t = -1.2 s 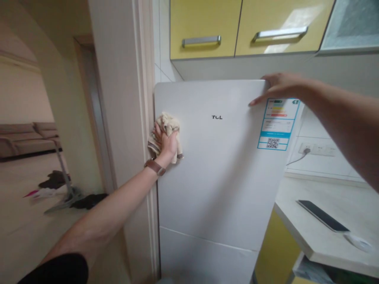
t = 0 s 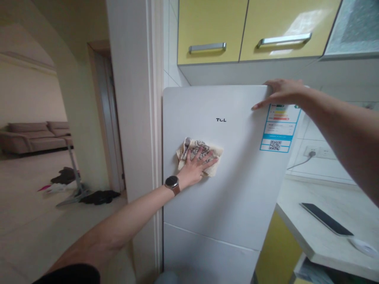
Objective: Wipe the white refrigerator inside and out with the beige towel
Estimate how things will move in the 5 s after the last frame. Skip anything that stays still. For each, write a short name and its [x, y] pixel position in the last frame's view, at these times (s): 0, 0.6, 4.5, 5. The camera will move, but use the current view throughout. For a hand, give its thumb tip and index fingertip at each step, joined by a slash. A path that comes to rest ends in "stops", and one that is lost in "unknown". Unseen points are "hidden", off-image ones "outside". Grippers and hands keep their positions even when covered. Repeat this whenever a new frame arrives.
beige patterned towel: [200, 155] [184, 191] outside [231, 244]
left hand: [201, 170]/[216, 159] [187, 204]/[199, 195] [189, 277]/[195, 265] [233, 239]/[235, 236]

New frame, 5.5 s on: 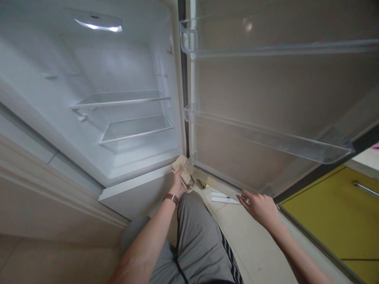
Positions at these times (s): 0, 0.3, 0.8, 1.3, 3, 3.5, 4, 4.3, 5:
beige patterned towel: [185, 178] [191, 181] [208, 195] [168, 159] hidden hidden [225, 183] [204, 168] [255, 199]
white upper refrigerator door: [264, 106] [261, 108] [259, 109] [258, 110] [255, 112] [256, 110] [254, 106] [248, 110] [249, 106]
right hand: [239, 196]/[246, 201] [238, 198]/[243, 202] [235, 198]/[241, 204] [231, 203]/[234, 207] [230, 204]/[233, 208] [234, 202]/[237, 208] [269, 205]/[271, 205] [277, 201]/[332, 195] [282, 186]/[330, 179]

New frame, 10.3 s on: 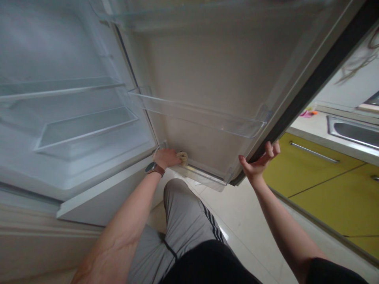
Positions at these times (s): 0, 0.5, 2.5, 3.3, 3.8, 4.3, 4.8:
beige patterned towel: [182, 159] [182, 159] hidden [221, 181] [204, 171] [128, 151] [151, 155]

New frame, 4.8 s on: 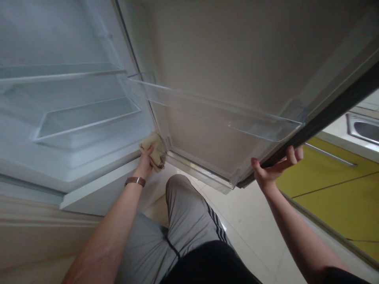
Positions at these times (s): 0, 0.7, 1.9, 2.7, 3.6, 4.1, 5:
beige patterned towel: [154, 150] [186, 174] [193, 163] [234, 192] [141, 164] [160, 119] [236, 150]
white upper refrigerator door: [225, 80] [225, 81] [221, 84] [216, 79] [223, 85] [217, 88] [220, 87]
left hand: [154, 147]/[157, 145] [177, 169]/[184, 166] [193, 173]/[198, 170] [248, 207]/[246, 218] [141, 168]/[141, 161] [164, 120]/[160, 111] [240, 162]/[249, 151]
right hand: [246, 162]/[285, 149] [247, 164]/[286, 150] [258, 161]/[281, 149] [268, 157]/[278, 148] [268, 158]/[280, 150] [266, 162]/[277, 157] [266, 164]/[277, 160]

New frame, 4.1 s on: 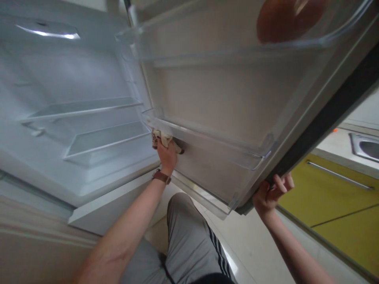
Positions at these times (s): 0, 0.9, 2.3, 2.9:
beige patterned towel: [166, 141] [232, 170] [174, 155] [174, 155]
left hand: [170, 142]/[167, 135] [236, 181]/[244, 171] [177, 166]/[176, 151] [177, 166]/[176, 151]

